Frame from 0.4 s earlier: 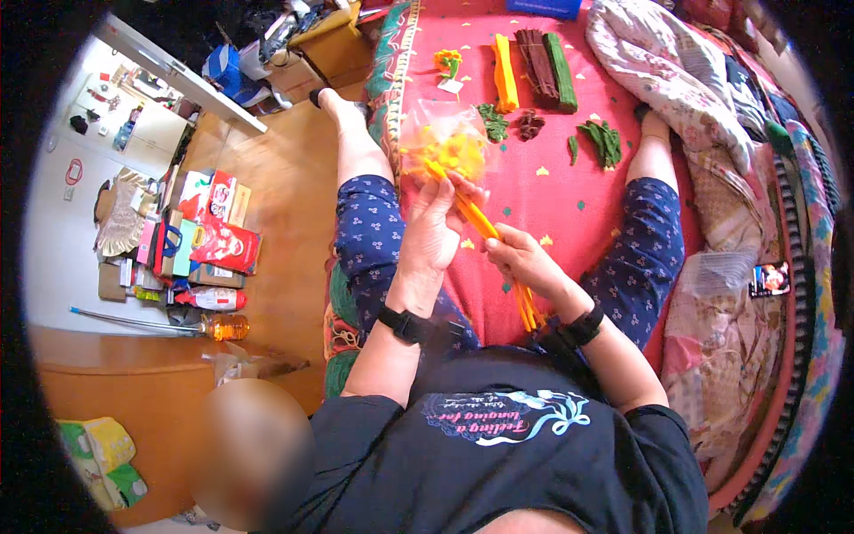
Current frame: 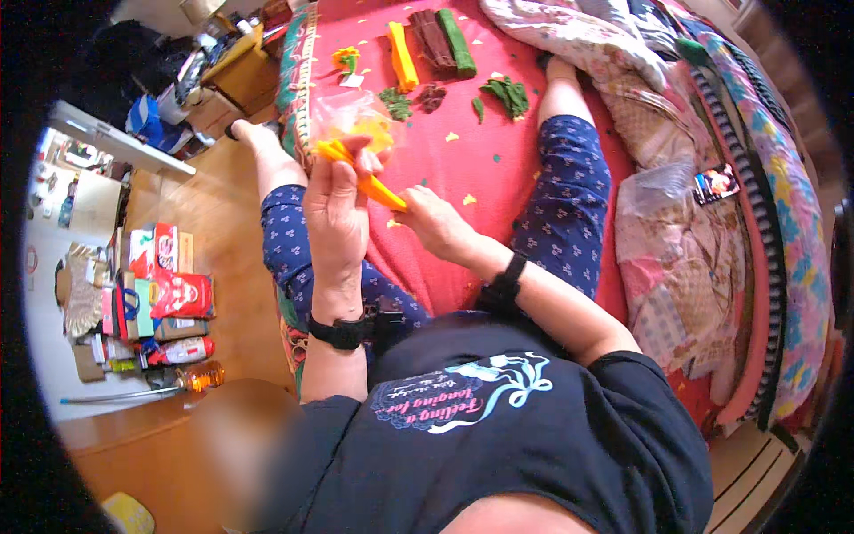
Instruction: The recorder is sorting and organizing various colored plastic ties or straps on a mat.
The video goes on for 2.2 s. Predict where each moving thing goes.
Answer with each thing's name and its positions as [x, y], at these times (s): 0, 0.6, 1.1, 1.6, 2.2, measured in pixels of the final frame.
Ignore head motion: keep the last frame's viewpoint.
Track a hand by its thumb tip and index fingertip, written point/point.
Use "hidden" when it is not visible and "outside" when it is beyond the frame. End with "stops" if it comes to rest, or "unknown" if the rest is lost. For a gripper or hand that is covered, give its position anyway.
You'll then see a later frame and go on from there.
bunch of long orange pipe cleaners: [380, 194] [380, 209] [403, 219] stops
left hand: [340, 159]/[364, 140] [350, 153]/[364, 144] [361, 158]/[379, 148] [362, 162]/[378, 155] [360, 166]/[377, 156]
right hand: [398, 216]/[403, 206] [386, 217]/[379, 203] [391, 188]/[379, 202] [396, 193]/[388, 209] [388, 204]/[388, 217]

